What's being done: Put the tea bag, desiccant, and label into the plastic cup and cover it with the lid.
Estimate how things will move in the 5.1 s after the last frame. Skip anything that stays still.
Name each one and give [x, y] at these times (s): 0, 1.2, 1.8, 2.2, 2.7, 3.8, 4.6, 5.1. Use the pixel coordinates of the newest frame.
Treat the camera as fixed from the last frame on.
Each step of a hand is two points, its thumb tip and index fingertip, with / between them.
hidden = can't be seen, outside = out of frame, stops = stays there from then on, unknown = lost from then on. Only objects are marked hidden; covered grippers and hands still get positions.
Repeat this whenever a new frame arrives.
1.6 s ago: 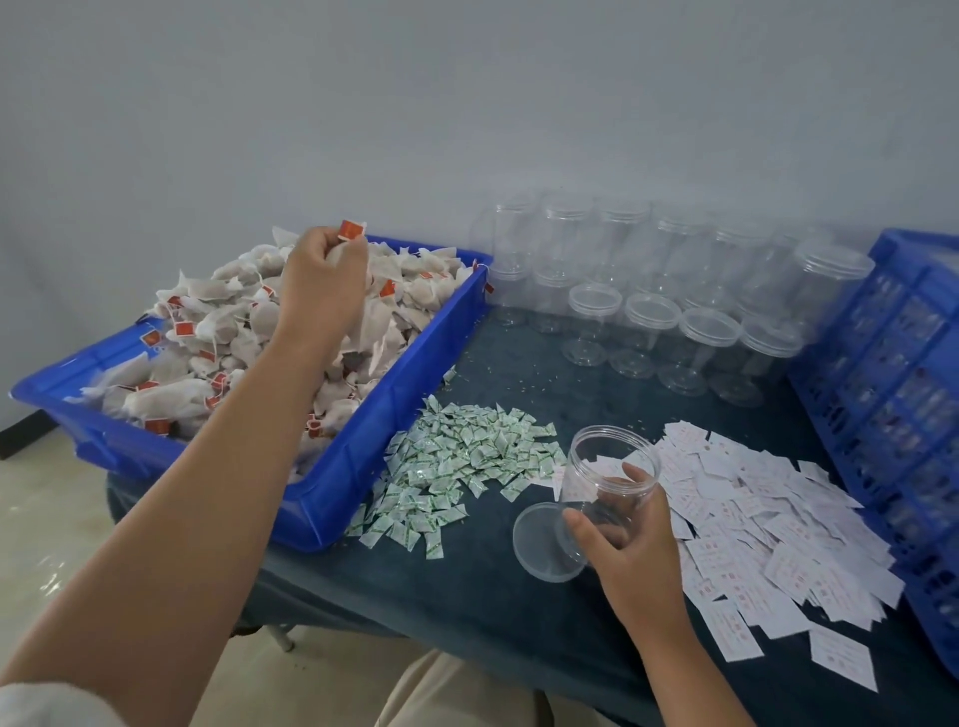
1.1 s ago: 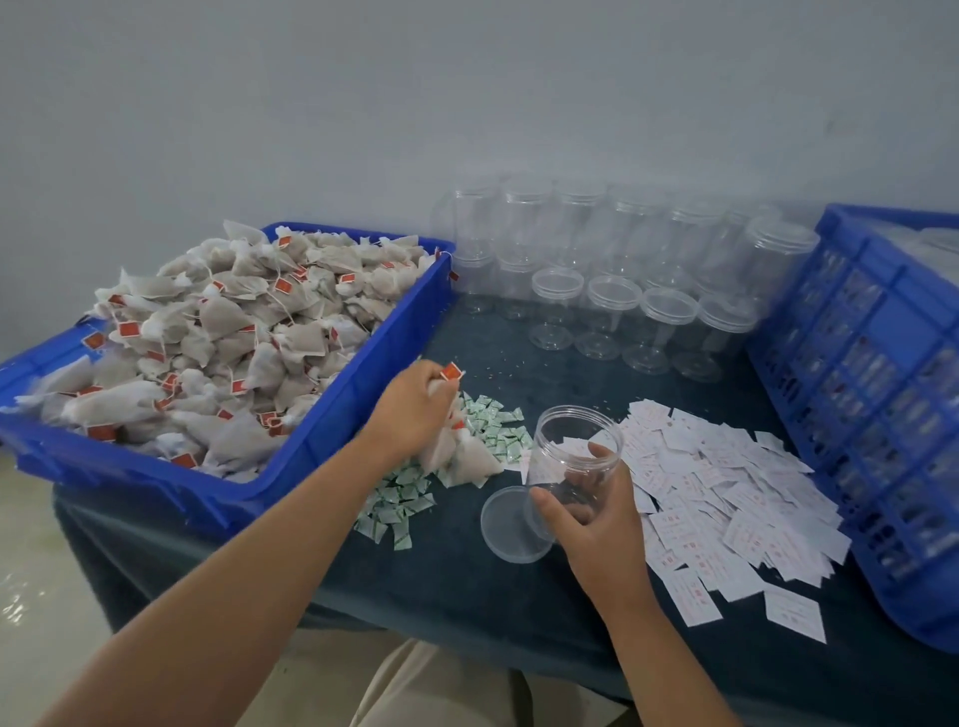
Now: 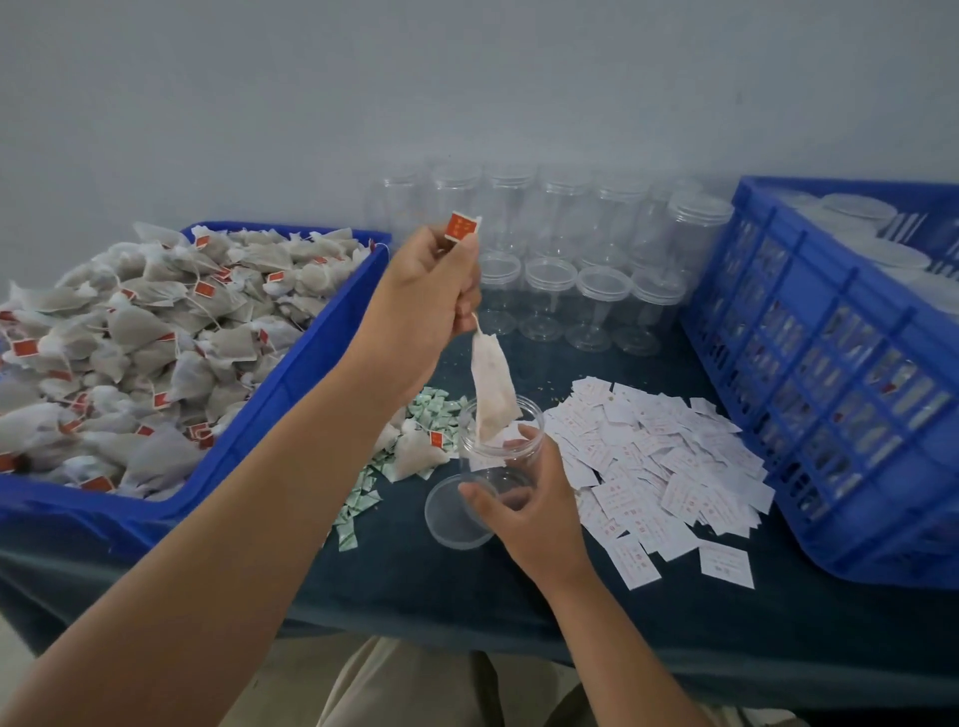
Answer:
tea bag with red tag: [493, 390] [497, 457] [497, 466] [501, 470] [497, 467] hidden hidden hidden
tea bag with red tag: [415, 453] [389, 400] [488, 388] [506, 436] [500, 443] hidden hidden hidden
tea bag with red tag: hidden hidden hidden hidden [379, 420] [507, 447] [517, 458] hidden
tea bag with red tag: hidden hidden hidden hidden hidden hidden [393, 349] [502, 446]
left hand: [468, 240]/[470, 259] [401, 386]/[398, 374] [507, 408]/[527, 369] [504, 415]/[515, 418] [372, 414]/[365, 430] [477, 361]/[494, 365] [401, 345]/[389, 354] [487, 380]/[504, 375]
right hand: [461, 482]/[507, 429] [464, 486]/[514, 424] [465, 479]/[515, 428] [466, 480]/[510, 432] [467, 487]/[512, 426] [464, 484]/[514, 430] [468, 481]/[532, 415] [463, 481]/[519, 421]

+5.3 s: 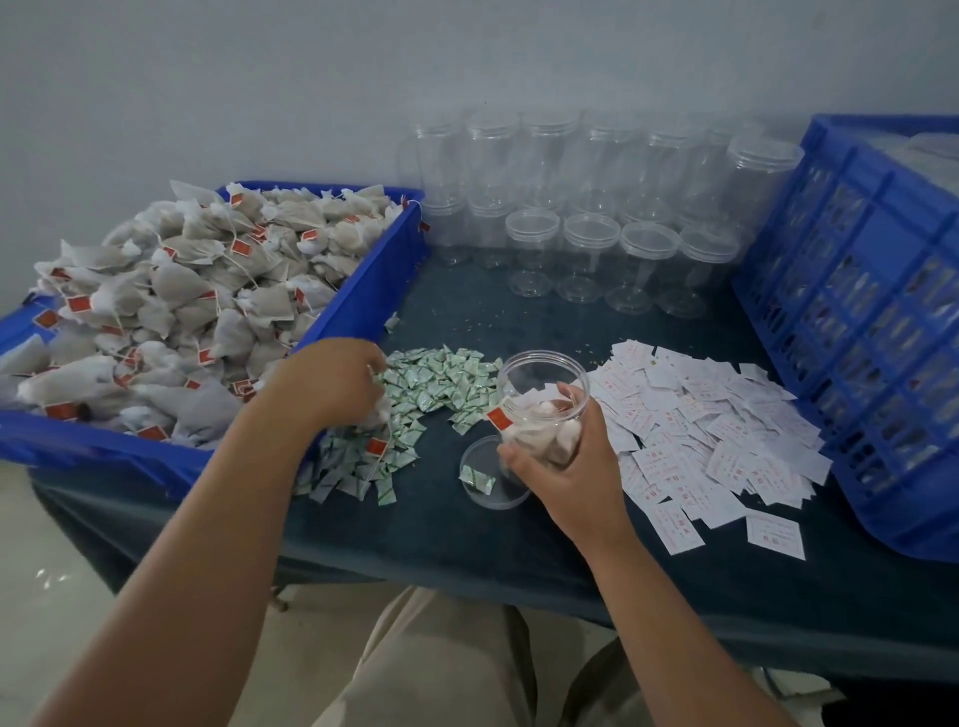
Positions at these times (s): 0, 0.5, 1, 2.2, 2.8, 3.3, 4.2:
clear plastic cup: [541, 408] [534, 412] [536, 411] [540, 412] [602, 398] [618, 396] [598, 396]
tea bag with red tag: [372, 412] [377, 330] [531, 408] [538, 414] hidden hidden hidden
green desiccant packet: [478, 480] [478, 480] [478, 480] [508, 360] [595, 392] [612, 387] [594, 386]
white paper label: hidden hidden hidden hidden [519, 412] [537, 398] [528, 364]
left hand: [383, 380]/[388, 369] [376, 317]/[359, 324] [533, 343]/[514, 328] [555, 352]/[549, 358] [509, 385]/[519, 384] [542, 391]/[533, 398] [525, 373]/[509, 402]
right hand: [499, 447]/[552, 386] [496, 450]/[543, 389] [496, 445]/[548, 384] [498, 440]/[557, 376] [549, 414]/[624, 381] [565, 403]/[641, 385] [549, 411]/[619, 385]

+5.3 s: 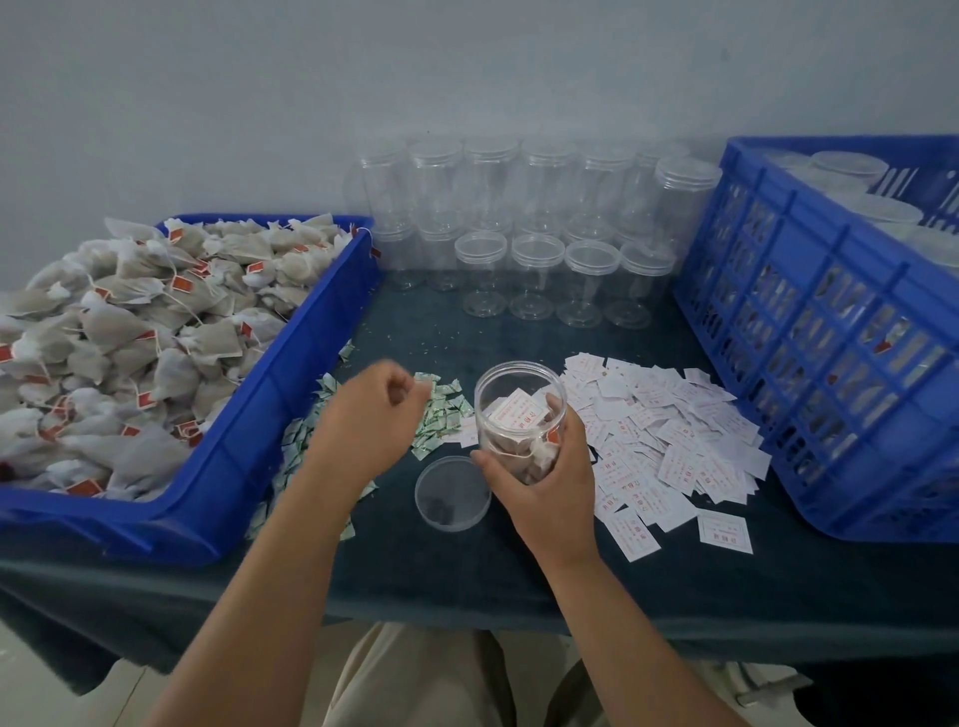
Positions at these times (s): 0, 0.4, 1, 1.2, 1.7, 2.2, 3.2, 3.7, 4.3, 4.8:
clear plastic cup: [520, 421] [526, 420] [482, 454] [497, 455] [496, 475] [502, 471] [499, 465] [507, 460] [532, 440] [787, 349]
round translucent lid: [453, 493] [454, 494] [468, 425] [490, 428] [496, 429] [492, 418] [501, 420] [509, 415] [541, 405] [829, 321]
white paper label: [515, 411] [525, 411] hidden hidden hidden hidden hidden hidden [541, 409] [822, 337]
left hand: [431, 377]/[414, 396] [461, 501]/[424, 487] [519, 458]/[503, 378] [529, 459]/[516, 384] [539, 441]/[537, 425] [528, 415]/[493, 390] [548, 439]/[538, 392] [550, 436]/[517, 380] [503, 431]/[520, 406] [684, 348]/[687, 318]
right hand: [475, 449]/[541, 393] [482, 451]/[545, 399] [445, 492]/[488, 414] [452, 487]/[491, 426] [459, 478]/[485, 416] [448, 495]/[482, 445] [464, 495]/[490, 429] [474, 481]/[500, 425] [489, 451]/[554, 382] [755, 370]/[834, 262]

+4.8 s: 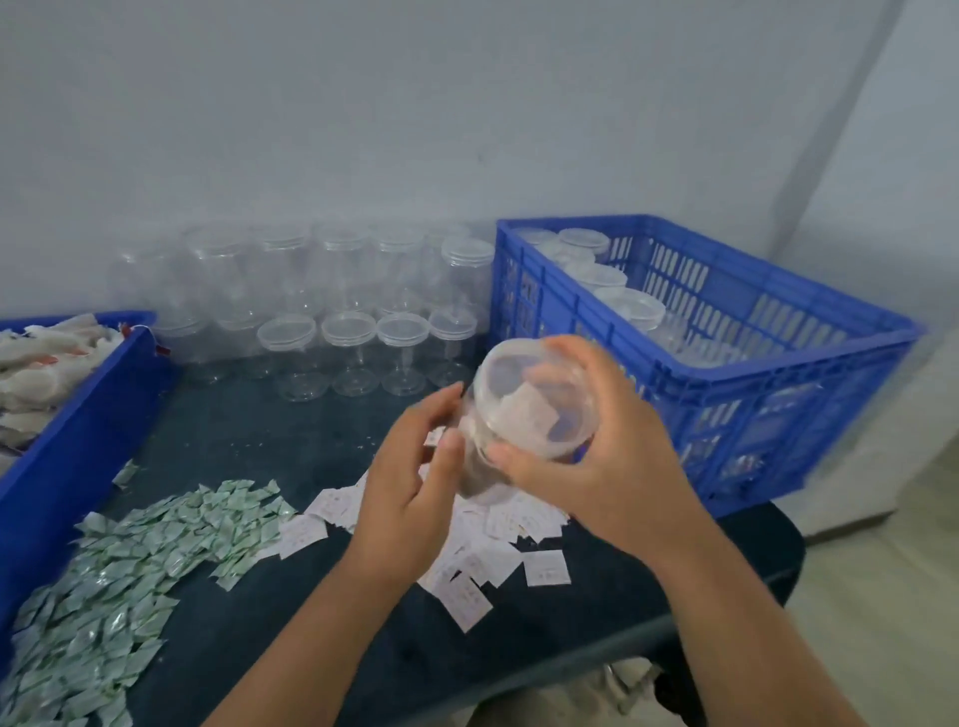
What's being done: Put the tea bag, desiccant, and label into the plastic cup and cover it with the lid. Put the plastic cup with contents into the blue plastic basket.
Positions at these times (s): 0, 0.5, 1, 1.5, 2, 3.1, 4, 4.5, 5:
clear plastic cup: [517, 420] [703, 326] [686, 339] [660, 355] stops
round translucent lid: [535, 396] [704, 301] [685, 327] [665, 339] stops
clear plastic cup: [466, 280] [466, 280] [466, 280] [466, 280] [469, 271] [356, 529] [347, 539] [319, 557] [336, 553]
round translucent lid: [468, 250] [468, 250] [468, 250] [468, 250] [468, 247] [343, 504] [307, 511] [271, 530] [283, 540]
left hand: [454, 425]/[462, 391] [718, 405]/[663, 331] [698, 418]/[654, 320] [352, 494]/[326, 539] [379, 509]/[352, 532] [298, 490]/[319, 502] [353, 497]/[313, 490] [320, 548]/[287, 491] [338, 552]/[328, 477]
right hand: [489, 448]/[532, 346] [677, 352]/[712, 293] [672, 358]/[676, 278] [465, 373]/[473, 348] [438, 263]/[506, 228] [284, 567]/[371, 466] [285, 568]/[331, 520] [289, 580]/[325, 498] [291, 564]/[338, 491]

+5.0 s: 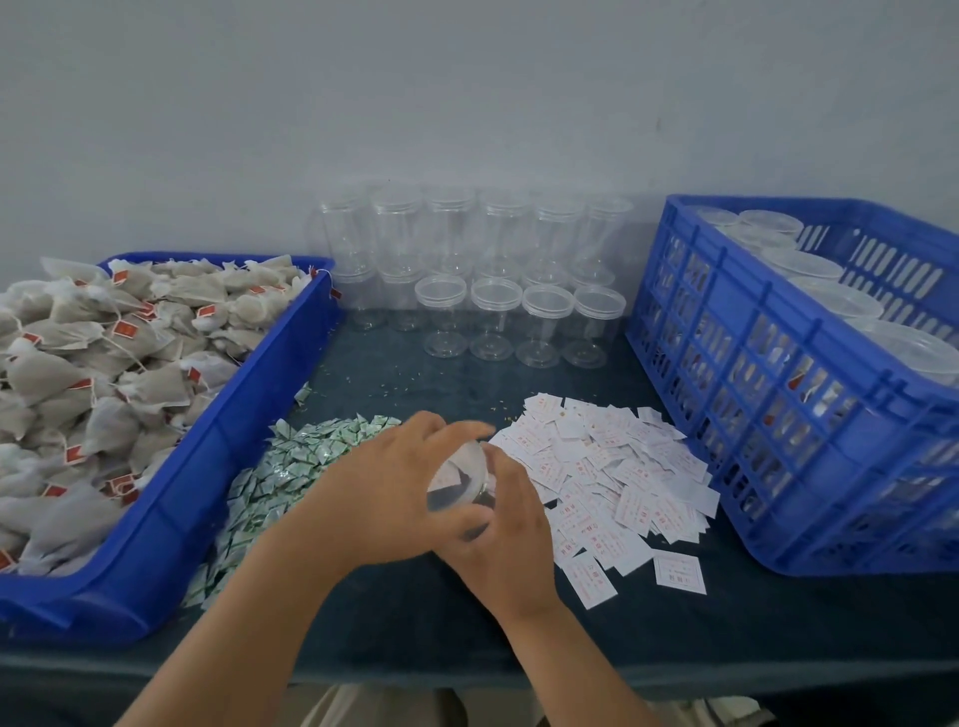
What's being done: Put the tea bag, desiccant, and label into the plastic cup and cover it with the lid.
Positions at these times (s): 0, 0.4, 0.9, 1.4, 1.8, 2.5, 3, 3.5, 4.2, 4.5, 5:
clear plastic cup: [472, 502] [504, 476] [473, 487] [432, 521] [441, 510] [445, 503] [447, 519] [452, 503] stops
round translucent lid: [457, 477] [426, 452] [437, 532] stops
bunch of tea bags: hidden hidden hidden hidden [217, 387] [224, 295] [462, 460] [441, 476] [455, 510] stops
left hand: [489, 501]/[482, 430] [406, 417]/[420, 414] [411, 458]/[417, 462] [221, 352]/[233, 360] [216, 406]/[205, 391] [212, 304]/[197, 314] [444, 457]/[441, 445] [448, 451]/[464, 423] [336, 375]/[334, 381] [221, 379]/[217, 406] [183, 377]/[165, 381]
right hand: [436, 502]/[483, 446] [450, 501]/[530, 438] [432, 531]/[491, 446] [396, 587]/[437, 472] [413, 577]/[447, 469] [407, 555]/[453, 460] [407, 542]/[456, 465] [412, 540]/[465, 456] stops

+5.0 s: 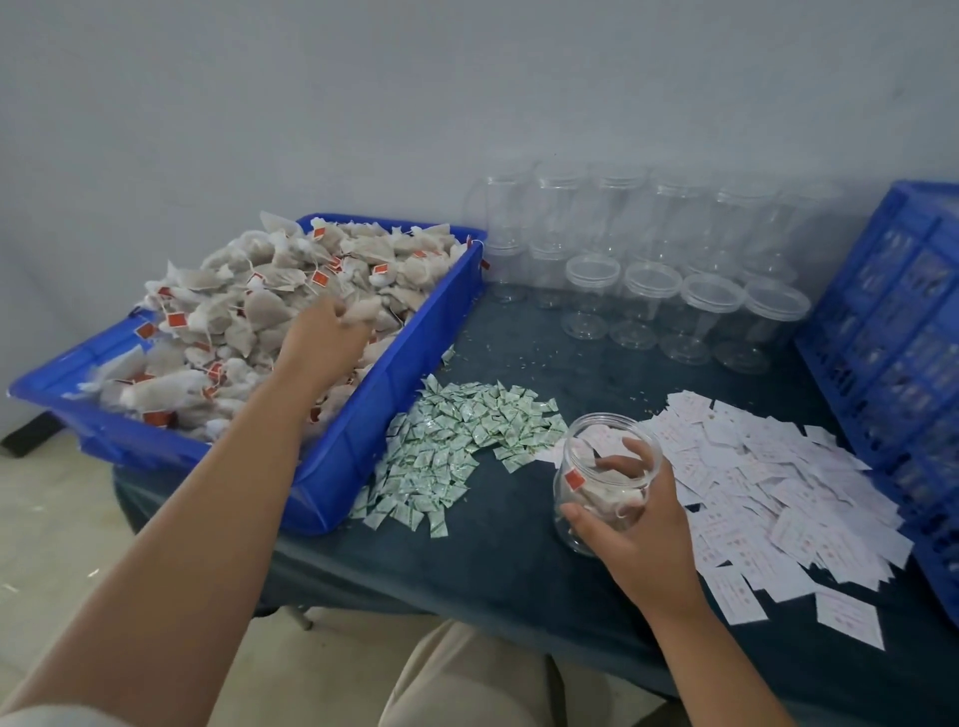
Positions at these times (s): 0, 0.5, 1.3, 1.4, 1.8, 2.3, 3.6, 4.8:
clear plastic cup: [604, 480] [603, 490] [641, 463] [636, 465] [620, 470] [636, 471] [641, 469] [657, 466]
round translucent lid: [585, 507] [585, 507] [585, 507] [585, 507] [585, 507] [585, 507] [585, 507] [550, 462]
bunch of tea bags: [604, 492] [601, 499] [639, 484] [634, 486] [621, 493] [636, 497] [639, 495] [652, 492]
tea bag with red tag: [358, 310] [612, 439] [638, 464] [633, 466] [623, 474] [637, 477] [641, 474] [660, 476]
green desiccant packet: hidden hidden [505, 450] [505, 447] [598, 394] hidden hidden hidden
white paper label: hidden hidden [574, 454] [574, 454] [574, 454] [574, 454] [643, 439] [656, 447]
left hand: [370, 323]/[356, 326] [615, 443]/[612, 401] [514, 451]/[506, 452] [512, 443]/[506, 448] [594, 397]/[591, 398] [578, 396]/[583, 409] [642, 443]/[628, 442] [548, 450]/[552, 455]
right hand: [560, 513]/[615, 440] [559, 511]/[619, 440] [598, 483]/[661, 434] [591, 488]/[656, 435] [572, 495]/[646, 431] [580, 496]/[661, 436] [586, 485]/[660, 433] [610, 484]/[678, 436]

